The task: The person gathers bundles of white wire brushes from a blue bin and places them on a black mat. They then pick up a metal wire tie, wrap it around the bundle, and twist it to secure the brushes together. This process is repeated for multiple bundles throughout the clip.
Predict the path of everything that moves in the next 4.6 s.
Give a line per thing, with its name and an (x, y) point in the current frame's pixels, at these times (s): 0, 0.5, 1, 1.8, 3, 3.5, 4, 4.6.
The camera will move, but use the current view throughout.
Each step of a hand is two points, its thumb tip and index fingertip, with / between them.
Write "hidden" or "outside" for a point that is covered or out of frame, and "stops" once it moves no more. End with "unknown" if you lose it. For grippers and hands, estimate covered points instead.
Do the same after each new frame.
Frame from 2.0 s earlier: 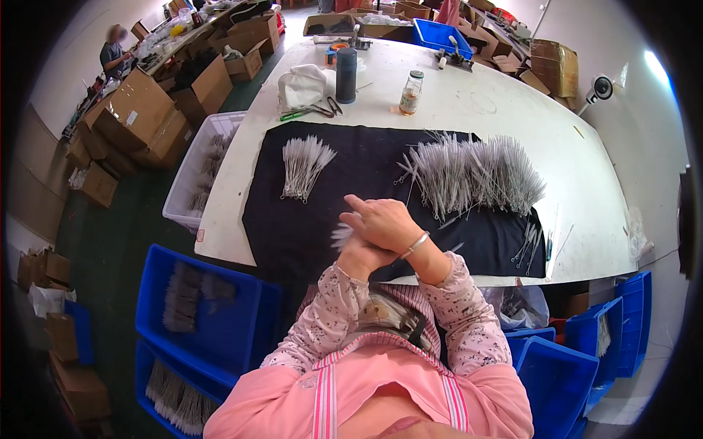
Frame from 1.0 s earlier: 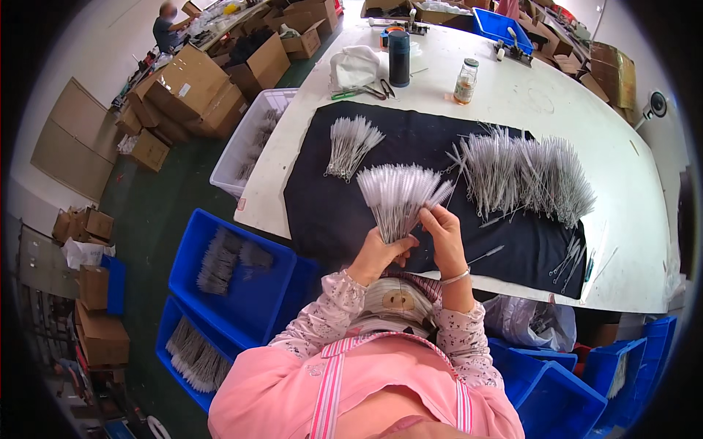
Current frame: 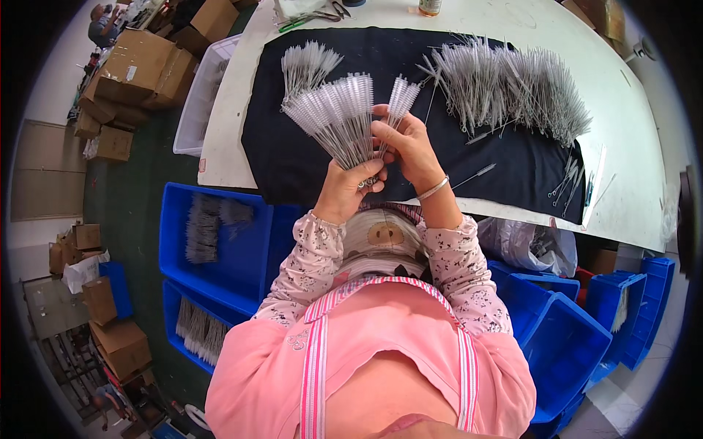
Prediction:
bundle of white wire brushes: (346, 123) (350, 120) (352, 118) (360, 117) (366, 118) (381, 137) (370, 154) (300, 68)
left hand: (379, 160)/(380, 145) (372, 158)/(370, 136) (373, 159)/(375, 142) (377, 158)/(377, 142) (381, 158)/(378, 141) (395, 193)/(394, 189) (384, 209)/(405, 194) (303, 81)/(288, 87)
right hand: (376, 119)/(375, 119) (382, 120)/(378, 120) (374, 125)/(369, 117) (370, 132)/(370, 123) (379, 128)/(371, 125) (389, 154)/(359, 141) (389, 183)/(336, 174) (332, 71)/(335, 84)

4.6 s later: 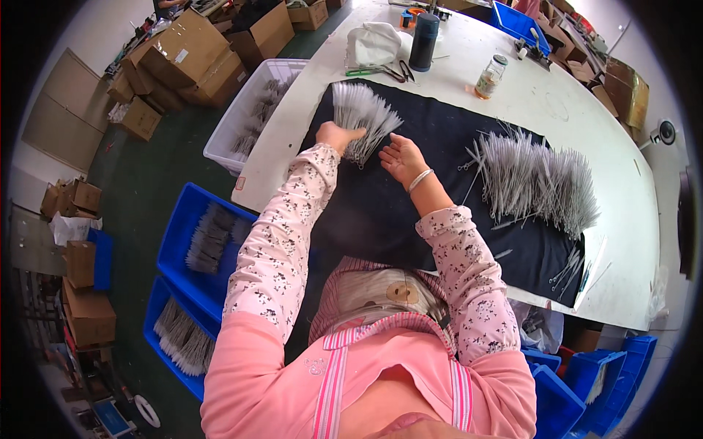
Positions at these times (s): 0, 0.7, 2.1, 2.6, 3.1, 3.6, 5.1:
bundle of white wire brushes: (360, 119) (356, 119) (350, 129) (387, 190) (388, 165) (373, 180) (247, 272)
bundle of white wire brushes: (370, 123) (359, 110) hidden hidden hidden hidden hidden
left hand: (361, 133)/(343, 133) (357, 127)/(357, 132) (369, 127)/(383, 121) (380, 149)/(390, 139) (370, 146)/(382, 128) (376, 156)/(391, 148) (258, 267)/(261, 269)
right hand: (391, 132)/(387, 143) (359, 128)/(350, 131) (326, 156)/(355, 142) (353, 161)/(366, 163) (366, 138)/(374, 144) (362, 164)/(376, 162) (260, 204)/(248, 186)

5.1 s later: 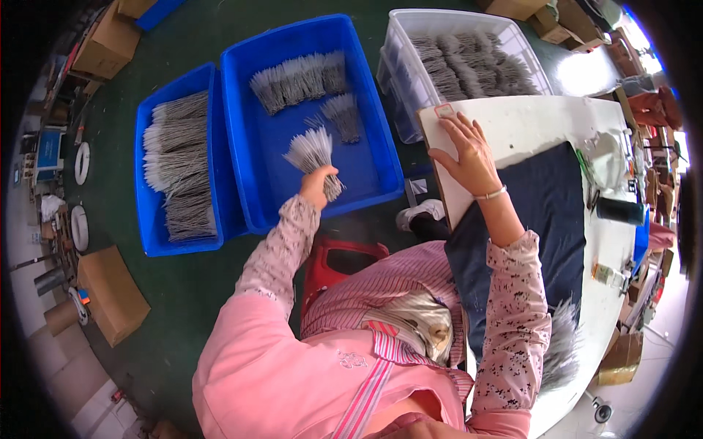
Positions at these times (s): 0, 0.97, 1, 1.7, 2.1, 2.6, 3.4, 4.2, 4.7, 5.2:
bundle of white wire brushes: (315, 160) (313, 129) (316, 128) (321, 120) stops
handful of white wire brushes: (553, 331) (553, 331) (553, 331) (553, 331) (553, 331) (553, 331) (552, 322) (553, 324) (558, 318) (555, 304)
left hand: (332, 168)/(331, 172) (326, 145)/(297, 141) (326, 145)/(297, 140) (329, 135)/(307, 129) (321, 118)/(303, 120) (378, 121)/(367, 106) (548, 325)/(542, 312) (555, 325)/(553, 324) (556, 313)/(556, 312) (559, 310)/(554, 306)
right hand: (435, 151)/(444, 122) (424, 147)/(427, 108) (424, 148)/(427, 109) (409, 146)/(420, 109) (402, 131)/(411, 98) (469, 258)/(479, 248) (544, 333)/(542, 336) (549, 336)/(545, 331) (557, 334)/(562, 337) (544, 324)/(546, 321)

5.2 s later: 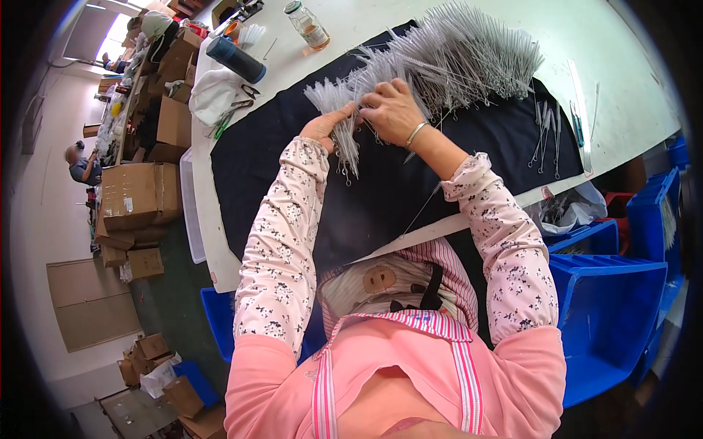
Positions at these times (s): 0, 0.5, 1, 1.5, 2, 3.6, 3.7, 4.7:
handful of white wire brushes: (339, 119) (320, 137) (294, 183) (317, 213) (306, 215) (305, 200) (305, 200) (270, 223)
single white wire brush: hidden hidden hidden (326, 182) (346, 165) hidden hidden hidden
left hand: (351, 103)/(353, 108) (334, 140)/(333, 141) (314, 192)/(315, 180) (339, 232)/(337, 208) (326, 228)/(327, 209) (335, 221)/(317, 191) (335, 221)/(316, 190) (276, 251)/(295, 202)
right hand: (375, 117)/(372, 115) (370, 134)/(360, 116) (361, 128)/(361, 118) (320, 183)/(329, 177) (362, 116)/(361, 123) (323, 195)/(327, 194) (323, 194)/(327, 193) (307, 186)/(307, 164)

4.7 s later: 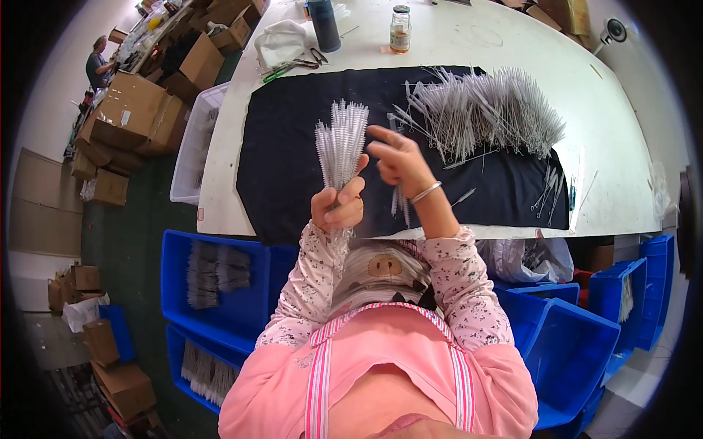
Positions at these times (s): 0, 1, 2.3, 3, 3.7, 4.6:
handful of white wire brushes: (342, 159) (316, 175) (350, 191) (364, 244) (363, 166) (369, 174)
left hand: (330, 189)/(366, 153) (334, 178)/(337, 168) (351, 187)/(366, 190) (382, 238)/(388, 241) (387, 176)/(388, 164) (390, 164)/(386, 152)
right hand: (372, 148)/(369, 133) (333, 166)/(335, 167) (377, 105)/(370, 101) (379, 228)/(342, 209) (359, 206)/(348, 182) (332, 136)/(325, 147)

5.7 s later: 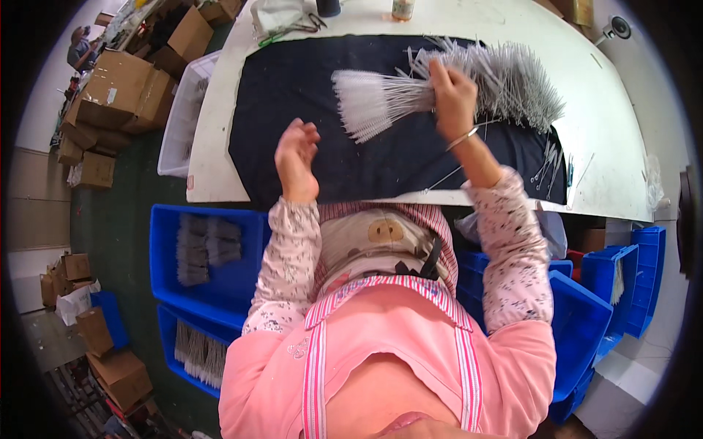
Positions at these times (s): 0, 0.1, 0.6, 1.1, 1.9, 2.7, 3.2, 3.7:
handful of white wire brushes: (384, 101) (381, 91) (333, 127) (333, 131) (372, 139) (367, 131) (339, 128) (341, 129)
single white wire brush: hidden hidden hidden (383, 117) (492, 104) hidden hidden hidden
left hand: (295, 128)/(302, 120) (346, 147)/(342, 132) (366, 153)/(372, 149) (364, 169)/(364, 154) (391, 177)/(386, 174) (383, 161)/(386, 167) (372, 155)/(366, 155) (366, 149)/(366, 150)
right hand: (429, 63)/(434, 86) (423, 93)/(420, 104) (377, 148)/(373, 147) (362, 133)/(362, 133) (499, 87)/(497, 89) (392, 136)/(387, 140) (380, 128)/(373, 131) (368, 130)/(369, 128)

